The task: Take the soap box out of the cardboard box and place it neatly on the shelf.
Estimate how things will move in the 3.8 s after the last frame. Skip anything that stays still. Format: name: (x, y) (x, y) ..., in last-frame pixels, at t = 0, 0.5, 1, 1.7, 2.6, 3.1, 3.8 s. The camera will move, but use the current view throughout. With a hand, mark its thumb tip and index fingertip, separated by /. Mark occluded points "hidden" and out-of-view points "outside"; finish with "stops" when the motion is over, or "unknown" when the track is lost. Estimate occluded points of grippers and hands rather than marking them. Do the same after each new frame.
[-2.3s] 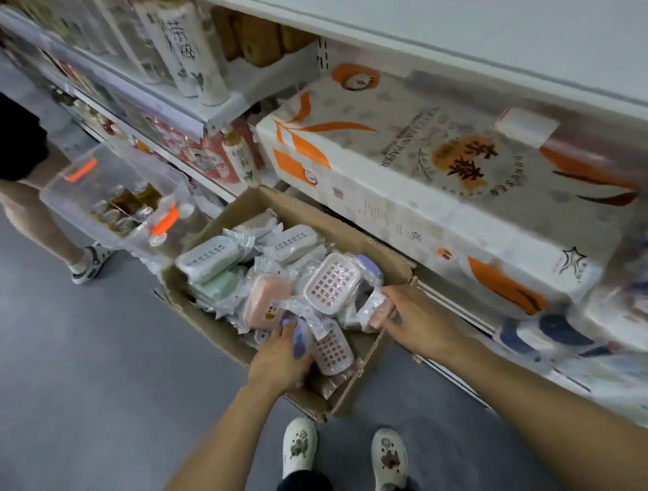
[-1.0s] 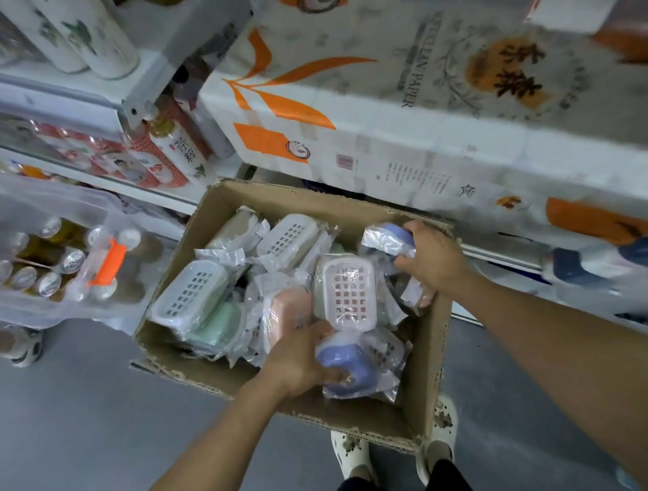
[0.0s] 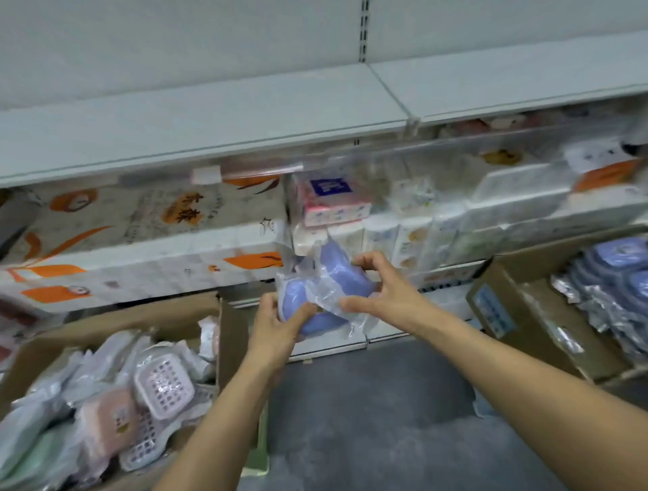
blue soap box in plastic wrap: (307, 307) (558, 272) (614, 242) (628, 249) outside hidden hidden
blue soap box in plastic wrap: (344, 273) (582, 261) (636, 243) (631, 244) (643, 245) stops
left hand: (320, 304)/(296, 303) (568, 273)/(512, 267) (613, 248)/(589, 240) (614, 250)/(591, 253) outside/(645, 279) outside/(639, 232) (393, 368)/(324, 340)
right hand: (340, 301)/(349, 269) (578, 258)/(593, 257) (636, 238)/(640, 231) outside/(627, 224) outside outside (441, 311)/(425, 259)

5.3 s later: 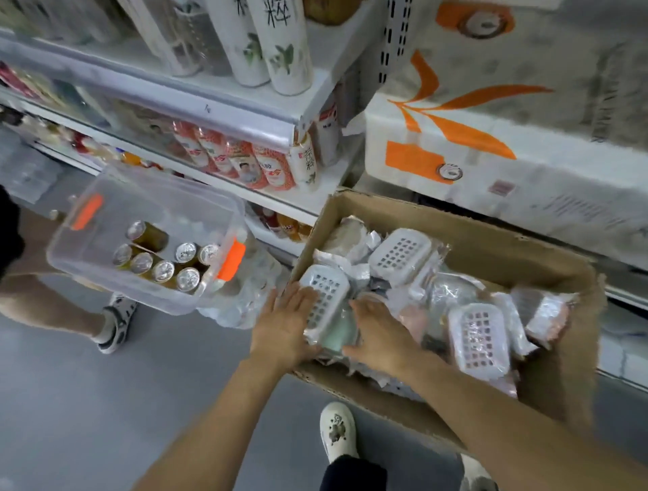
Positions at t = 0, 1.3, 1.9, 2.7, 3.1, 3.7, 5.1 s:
green soap box in plastic wrap: (322, 299) outside hidden outside outside outside hidden
green soap box in plastic wrap: (339, 329) outside hidden outside outside outside outside
left hand: (323, 354)/(313, 294) outside unknown
right hand: (339, 346)/(347, 300) outside unknown

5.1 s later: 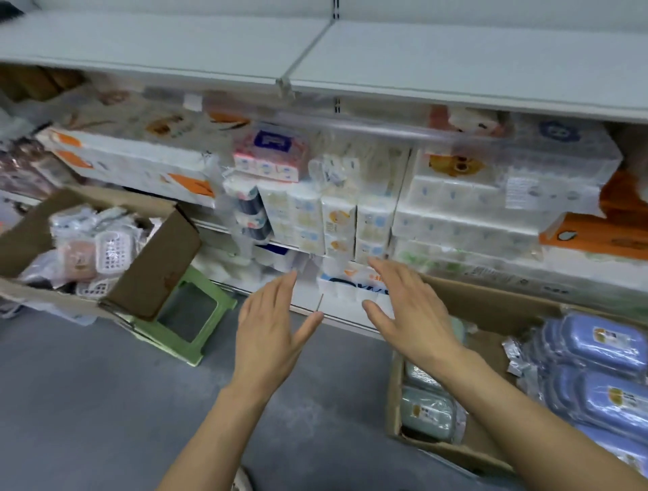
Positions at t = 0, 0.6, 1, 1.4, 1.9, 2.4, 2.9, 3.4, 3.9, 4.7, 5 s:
blue soap box in plastic wrap: (46, 266) (46, 266) (46, 266) (46, 266) (53, 258) (61, 258) (58, 226) (108, 234) (232, 278) (400, 289) (409, 294)
green soap box in plastic wrap: hidden hidden hidden hidden hidden hidden (95, 223) (133, 226) (264, 295) (449, 352) (432, 360)
left hand: (320, 310)/(294, 275) (43, 272)/(27, 241) (19, 260)/(9, 237) (29, 244)/(23, 234) (54, 256)/(43, 252) (54, 254)/(53, 252) (32, 215)/(52, 213) (66, 223)/(103, 230) (192, 267)/(227, 274) (396, 270)/(408, 280) (413, 271)/(422, 287)
right hand: (365, 301)/(367, 258) (115, 248)/(122, 210) (81, 230)/(90, 204) (93, 222)/(108, 209) (136, 229)/(145, 240) (130, 247)/(135, 246) (115, 223)/(104, 220) (160, 229)/(146, 224) (294, 312)/(287, 305) (497, 357)/(487, 355) (468, 365)/(458, 367)

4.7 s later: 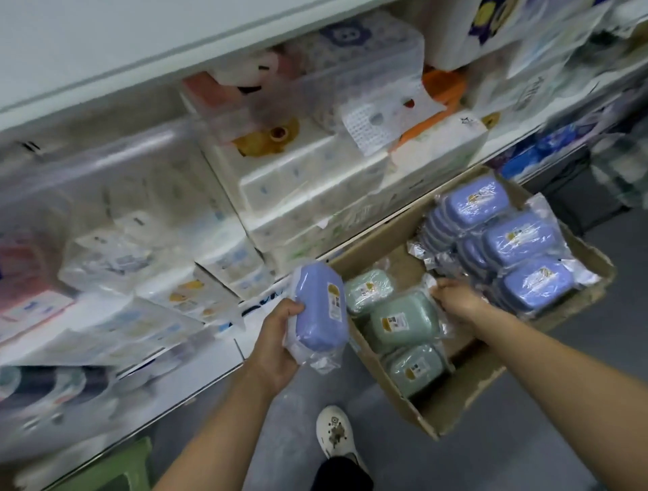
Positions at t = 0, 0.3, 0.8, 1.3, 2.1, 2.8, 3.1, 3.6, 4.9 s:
blue soap box in plastic wrap: (320, 309) (338, 303) (439, 315) (557, 264) (569, 273) stops
green soap box in plastic wrap: (403, 320) (388, 329) (393, 330) (399, 331) stops
left hand: (313, 315)/(325, 301) (335, 304)/(345, 296) (456, 324)/(431, 305) (589, 300)/(532, 257) (569, 295)/(542, 250) (554, 322)/(472, 280) outside outside outside
right hand: (436, 288)/(432, 297) (414, 305)/(410, 316) (447, 261)/(435, 270) (574, 246)/(566, 244) (606, 259)/(581, 242) (599, 295)/(557, 235) outside/(327, 433) outside outside

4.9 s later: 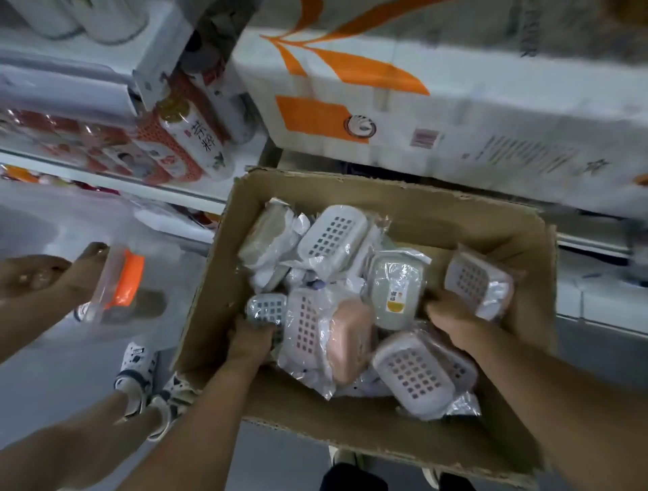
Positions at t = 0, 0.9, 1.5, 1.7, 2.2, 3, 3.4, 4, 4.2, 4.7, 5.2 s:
green soap box in plastic wrap: (266, 310) (288, 282) outside hidden hidden outside outside outside outside outside outside
green soap box in plastic wrap: hidden (473, 293) outside outside hidden outside outside outside outside outside hidden
left hand: (276, 323)/(250, 319) (297, 294)/(276, 274) outside unknown
right hand: (429, 303)/(417, 304) (477, 307)/(482, 299) outside outside unknown

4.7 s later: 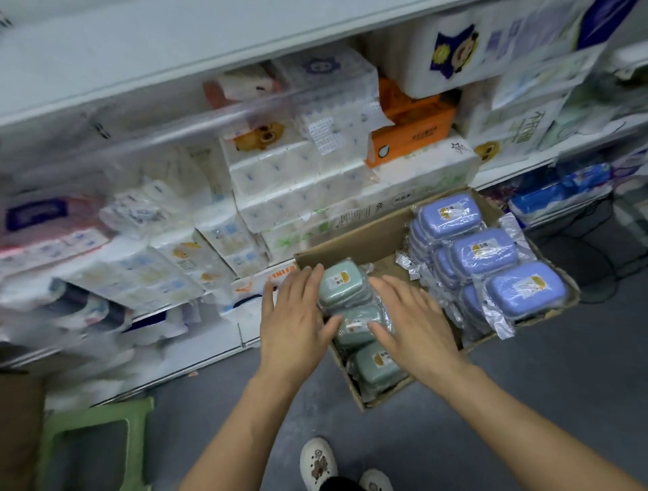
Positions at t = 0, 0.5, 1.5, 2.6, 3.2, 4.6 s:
blue soap box in plastic wrap: hidden hidden outside outside outside (77, 436)
green soap box in plastic wrap: outside outside outside outside outside (195, 431)
left hand: (340, 312)/(318, 268) (105, 395)/(74, 340) outside outside outside (75, 467)/(87, 426)
right hand: (368, 321)/(372, 276) (149, 363)/(146, 303) outside outside outside (160, 432)/(199, 416)

